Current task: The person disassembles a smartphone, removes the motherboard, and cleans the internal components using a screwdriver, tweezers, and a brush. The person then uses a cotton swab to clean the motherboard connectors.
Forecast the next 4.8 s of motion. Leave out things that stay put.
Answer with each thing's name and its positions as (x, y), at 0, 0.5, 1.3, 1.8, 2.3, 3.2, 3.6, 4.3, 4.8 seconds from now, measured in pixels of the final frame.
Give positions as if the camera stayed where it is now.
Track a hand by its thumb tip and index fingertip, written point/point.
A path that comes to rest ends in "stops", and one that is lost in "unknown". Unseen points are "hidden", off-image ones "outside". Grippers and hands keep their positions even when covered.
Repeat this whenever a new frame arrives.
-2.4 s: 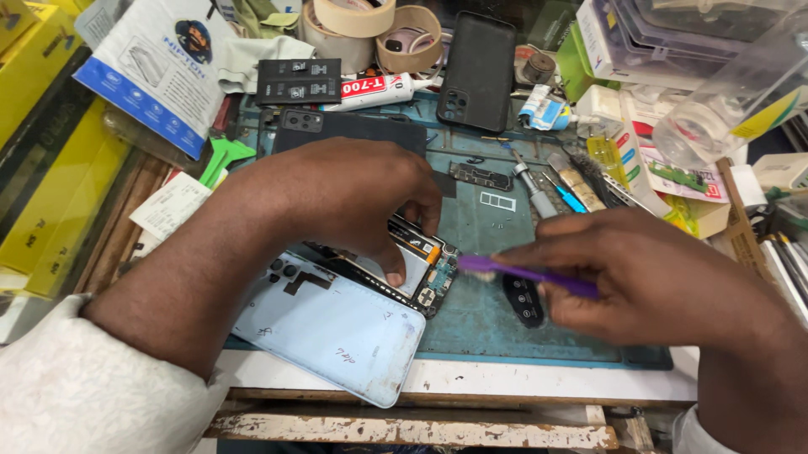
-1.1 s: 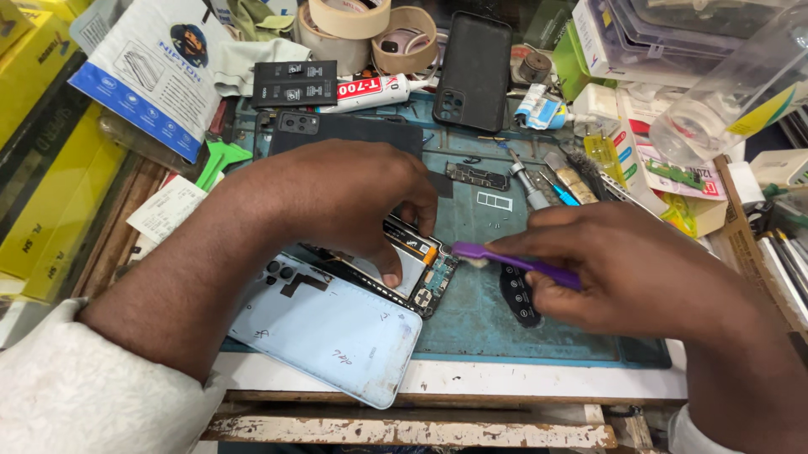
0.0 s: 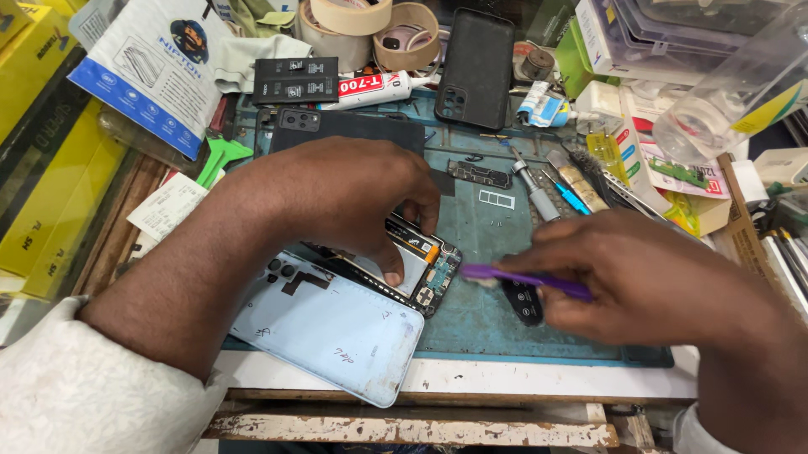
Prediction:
purple toothbrush: (538, 281) (537, 282) (526, 279) (522, 284) (519, 287) (527, 295) (525, 297) (519, 290) (518, 292)
right hand: (557, 311)/(500, 272) (546, 311)/(496, 268) (544, 313)/(487, 268) (542, 312)/(481, 271) (541, 313)/(478, 280) (550, 322)/(483, 280) (542, 322)/(482, 285) (537, 317)/(477, 279) (540, 322)/(479, 286)

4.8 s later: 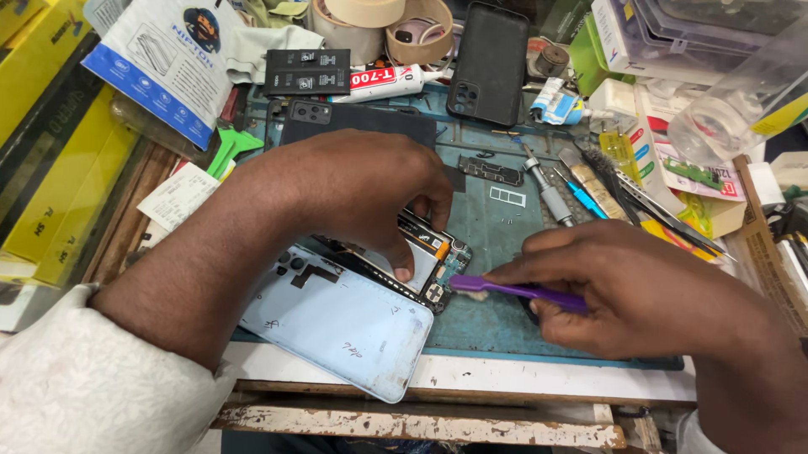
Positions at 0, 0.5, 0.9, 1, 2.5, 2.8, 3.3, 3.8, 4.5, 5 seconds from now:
purple toothbrush: (530, 291) (532, 287) (535, 286) (531, 290) (533, 298) (539, 293) (539, 298) (541, 293) (543, 267) (543, 269)
right hand: (552, 322)/(490, 285) (552, 314)/(490, 275) (563, 320)/(496, 279) (553, 317)/(497, 281) (556, 328)/(492, 292) (559, 322)/(497, 283) (562, 328)/(498, 288) (559, 325)/(500, 282) (557, 296)/(512, 253) (557, 296)/(505, 252)

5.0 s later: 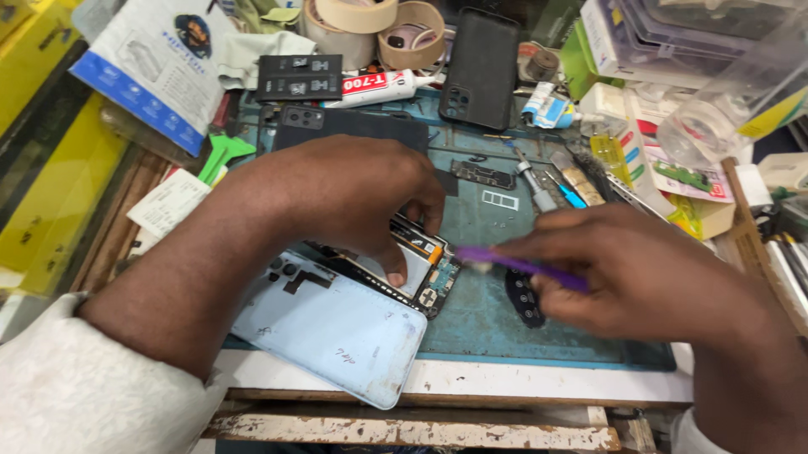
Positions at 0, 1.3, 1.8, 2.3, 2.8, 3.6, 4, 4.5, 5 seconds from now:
purple toothbrush: (532, 269) (536, 282) (540, 281) (530, 301) (529, 303) (524, 289) (524, 297) (521, 295) (521, 291)
right hand: (545, 294)/(494, 252) (555, 310)/(495, 267) (558, 309)/(505, 270) (553, 333)/(488, 296) (548, 333)/(490, 298) (541, 318)/(486, 280) (542, 327)/(483, 291) (543, 324)/(485, 288) (539, 321)/(492, 285)

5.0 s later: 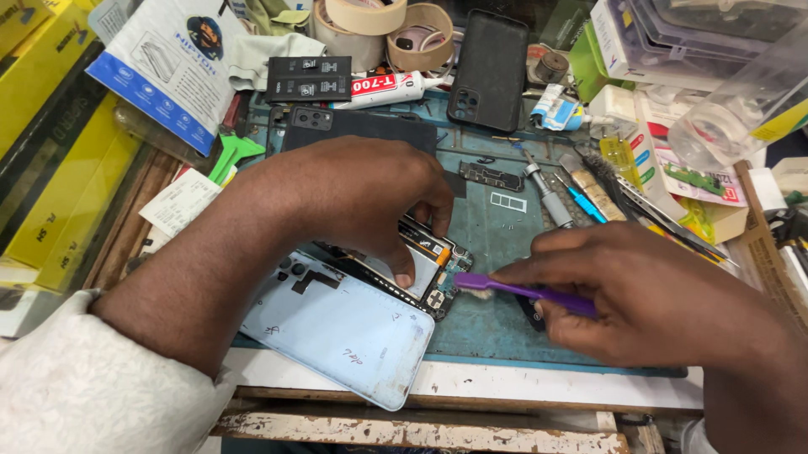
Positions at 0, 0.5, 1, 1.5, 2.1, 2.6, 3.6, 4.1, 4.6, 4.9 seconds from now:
purple toothbrush: (533, 293) (534, 291) (532, 296) (532, 301) (540, 278) (540, 269) (534, 269) (540, 274) (541, 298) (536, 291)
right hand: (551, 323)/(503, 287) (548, 323)/(496, 277) (550, 324)/(487, 286) (552, 328)/(494, 287) (556, 309)/(504, 261) (554, 301)/(512, 258) (552, 304)/(515, 262) (552, 306)/(508, 256) (566, 327)/(504, 286) (553, 324)/(502, 278)

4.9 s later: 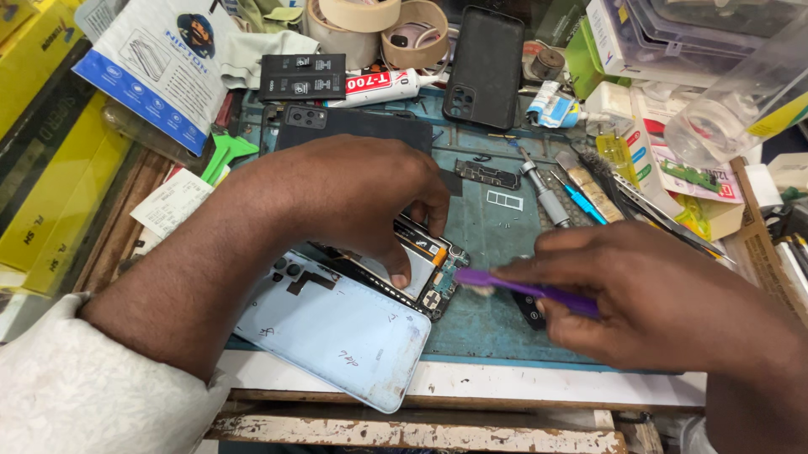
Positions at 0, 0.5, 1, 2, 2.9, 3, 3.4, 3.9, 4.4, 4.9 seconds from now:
right hand: (552, 323)/(501, 277) (547, 323)/(494, 283) (550, 328)/(488, 290) (557, 334)/(495, 296) (567, 330)/(505, 287) (558, 330)/(500, 288) (549, 321)/(486, 275) (552, 323)/(500, 275) (561, 318)/(499, 275) (555, 325)/(490, 282)

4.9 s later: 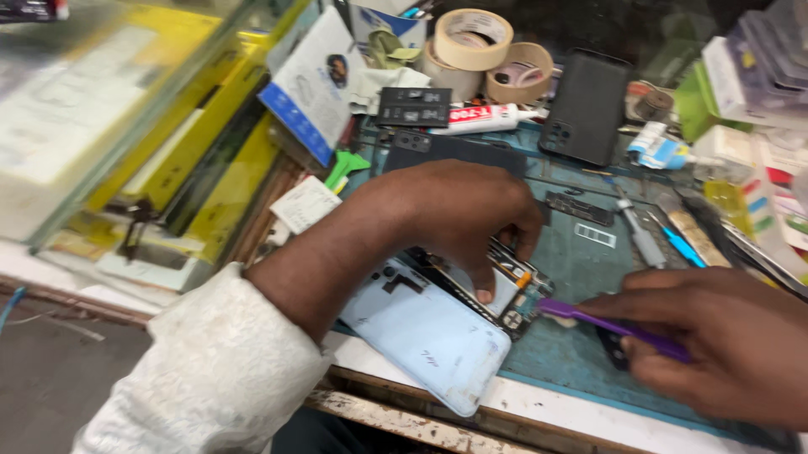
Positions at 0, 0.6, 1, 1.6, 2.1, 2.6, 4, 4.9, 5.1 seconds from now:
purple toothbrush: (619, 328) (626, 325) (703, 273) (745, 272) (730, 269) stops
thin metal spudger: (664, 249) (664, 249) (664, 249) (664, 249) (664, 249) (664, 249) (669, 252) (762, 187) (689, 252)
left hand: (479, 300)/(517, 255) (487, 307)/(523, 258) (489, 301)/(528, 257) (492, 302)/(525, 257) (495, 305)/(531, 257) (499, 309)/(529, 257) (496, 308)/(526, 257) stops
right hand: (636, 363)/(567, 309) (649, 363)/(591, 312) (708, 305)/(677, 265) (721, 259)/(730, 220) (796, 241)/(797, 219) (698, 263)/(700, 245) (679, 266)/(685, 247) (724, 208)/(769, 154) (653, 256)/(662, 244)

